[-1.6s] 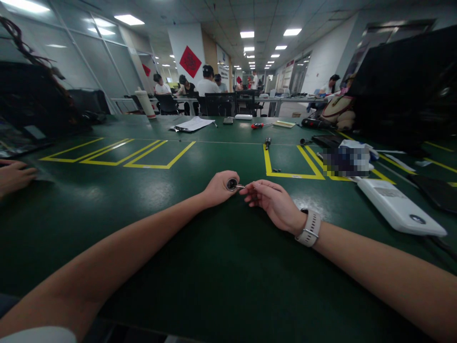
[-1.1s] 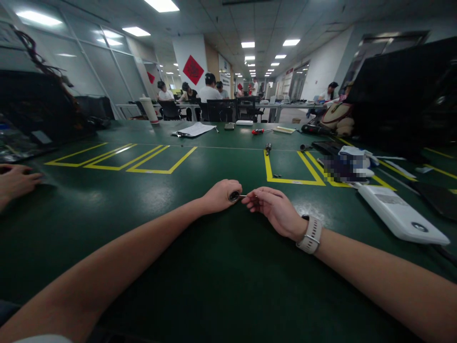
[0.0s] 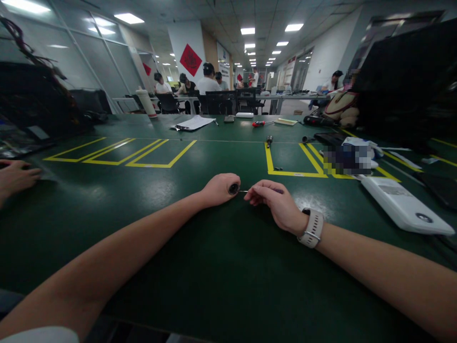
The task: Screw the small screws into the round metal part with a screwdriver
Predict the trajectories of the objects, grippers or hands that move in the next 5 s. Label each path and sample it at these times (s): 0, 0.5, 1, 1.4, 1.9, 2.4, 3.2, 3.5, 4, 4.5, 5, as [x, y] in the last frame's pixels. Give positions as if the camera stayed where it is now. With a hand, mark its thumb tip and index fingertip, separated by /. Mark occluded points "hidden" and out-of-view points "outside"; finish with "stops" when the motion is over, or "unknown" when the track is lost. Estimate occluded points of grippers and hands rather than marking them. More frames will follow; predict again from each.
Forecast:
purple-handled screwdriver: [256, 191] [258, 193] [258, 196] [250, 190] [249, 189] [250, 190] [246, 210] [243, 211] [248, 203] [257, 190] [253, 188]
right hand: [254, 187]/[251, 194] [247, 193]/[241, 195] [246, 195]/[240, 199] [254, 186]/[245, 192] [254, 186]/[246, 190] [250, 189]/[243, 192] [242, 212]/[236, 210] [242, 217]/[235, 215] [244, 205]/[238, 204] [247, 190]/[244, 191] [252, 186]/[250, 189]

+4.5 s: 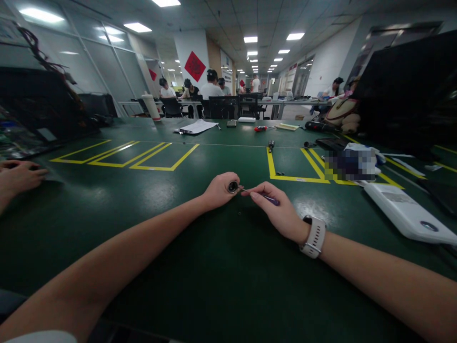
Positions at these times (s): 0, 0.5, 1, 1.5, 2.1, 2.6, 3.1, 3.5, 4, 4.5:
right hand: [251, 195]/[247, 196] [255, 190]/[253, 193] [253, 192]/[251, 195] [255, 191]/[253, 193] [260, 190]/[260, 194] [263, 191]/[263, 195] [261, 194]/[260, 198] [255, 192]/[254, 196] [254, 191]/[251, 195] [258, 188]/[255, 192]

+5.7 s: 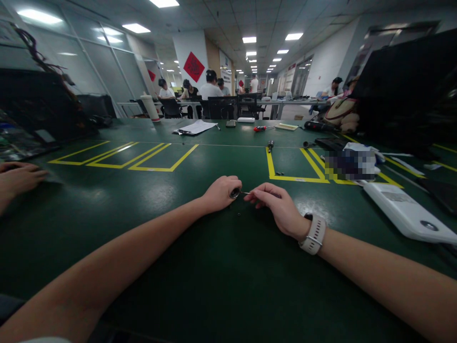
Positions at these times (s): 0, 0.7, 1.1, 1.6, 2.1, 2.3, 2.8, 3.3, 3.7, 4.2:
round metal part: [235, 192] [230, 182] [222, 172] [209, 179] [225, 196] [227, 199] [231, 205] [235, 208] [238, 213] [237, 216]
purple-handled screwdriver: [257, 194] [267, 188] [241, 199] [255, 250] [273, 212] [273, 213] [275, 212] [279, 236] [272, 243] [269, 254]
small black screw: hidden hidden hidden hidden [249, 236] [249, 236] [249, 236] [248, 225] [240, 214] hidden
left hand: [236, 193]/[238, 195] [234, 185]/[232, 185] [232, 173]/[223, 170] [227, 179]/[219, 181] [226, 202]/[229, 186] [229, 206]/[231, 190] [234, 212]/[237, 194] [237, 214]/[240, 199] [243, 217]/[244, 204] [243, 217]/[244, 207]
right hand: [254, 191]/[251, 195] [261, 186]/[258, 188] [237, 205]/[230, 201] [252, 254]/[237, 259] [266, 206]/[264, 215] [265, 208]/[264, 218] [261, 210]/[261, 221] [264, 235]/[260, 240] [260, 243]/[251, 238] [255, 250]/[249, 246]

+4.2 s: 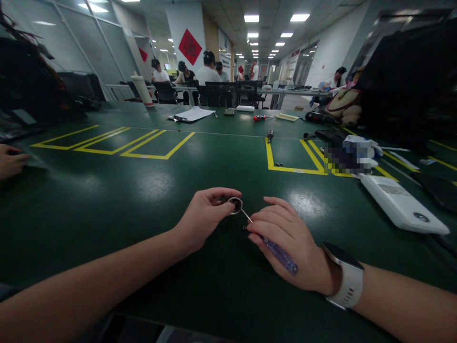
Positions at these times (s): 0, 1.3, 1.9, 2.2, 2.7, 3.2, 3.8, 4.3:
round metal part: [235, 205] [236, 207] [228, 197] [231, 189] [232, 192] [238, 200] [236, 205] [237, 207]
purple-handled screwdriver: [268, 243] [263, 246] [280, 208] [278, 205] [271, 236] [272, 236] [267, 240] [269, 243]
small black screw: [248, 228] [248, 228] [248, 228] [248, 228] [248, 222] [238, 199] hidden hidden
left hand: [241, 206]/[242, 196] [243, 207]/[245, 197] [236, 199]/[234, 187] [235, 195]/[231, 180] [234, 197]/[232, 182] [241, 206]/[239, 192] [241, 204]/[243, 196] [241, 206]/[244, 197]
right hand: [254, 239]/[248, 235] [251, 241]/[245, 237] [268, 206]/[263, 216] [268, 198]/[267, 210] [258, 234]/[257, 242] [259, 233]/[250, 229] [255, 238]/[246, 233] [256, 238]/[247, 234]

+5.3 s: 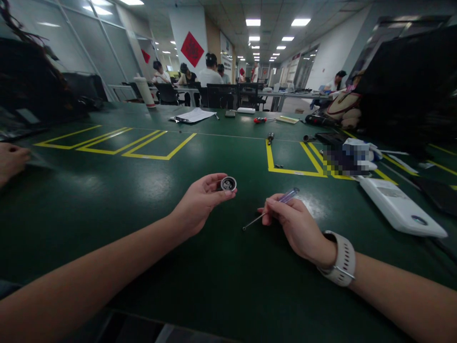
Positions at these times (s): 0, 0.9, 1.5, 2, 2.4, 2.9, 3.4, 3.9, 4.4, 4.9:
round metal part: [228, 184] [236, 198] [241, 204] [239, 207] [239, 206] [225, 187] [226, 175] [226, 182] [229, 189] [229, 190]
purple-handled screwdriver: [275, 206] [277, 231] [265, 240] [262, 245] [262, 244] [272, 220] [260, 179] [257, 193] [259, 191] [259, 198]
small black screw: [244, 228] [240, 202] hidden hidden hidden hidden hidden hidden hidden hidden
left hand: [234, 193]/[229, 178] [240, 201]/[239, 189] [243, 206]/[245, 194] [241, 205]/[247, 197] [240, 204]/[246, 198] [231, 195]/[233, 177] [233, 181]/[226, 172] [231, 185]/[228, 185] [233, 190]/[233, 193] [231, 190]/[232, 194]
right hand: [266, 199]/[265, 209] [265, 234]/[258, 229] [255, 237]/[248, 236] [251, 241]/[245, 239] [251, 240]/[246, 239] [260, 220]/[255, 219] [253, 172]/[247, 180] [247, 191]/[241, 190] [251, 188]/[245, 194] [247, 195]/[241, 201]

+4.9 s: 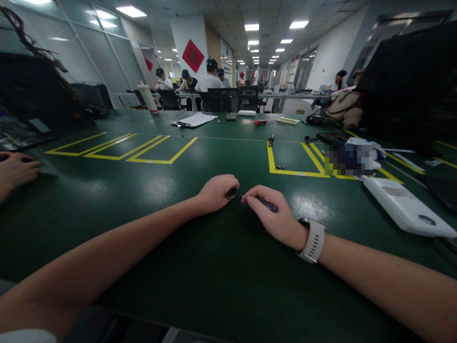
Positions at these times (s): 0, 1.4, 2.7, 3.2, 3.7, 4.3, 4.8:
purple-handled screwdriver: [260, 200] [258, 194] [267, 193] [256, 194] stops
right hand: [248, 197]/[243, 203] [252, 190]/[247, 198] [259, 188]/[257, 195] [246, 191]/[241, 196] [250, 191]/[244, 197] [253, 187]/[247, 196] [254, 185]/[248, 192]

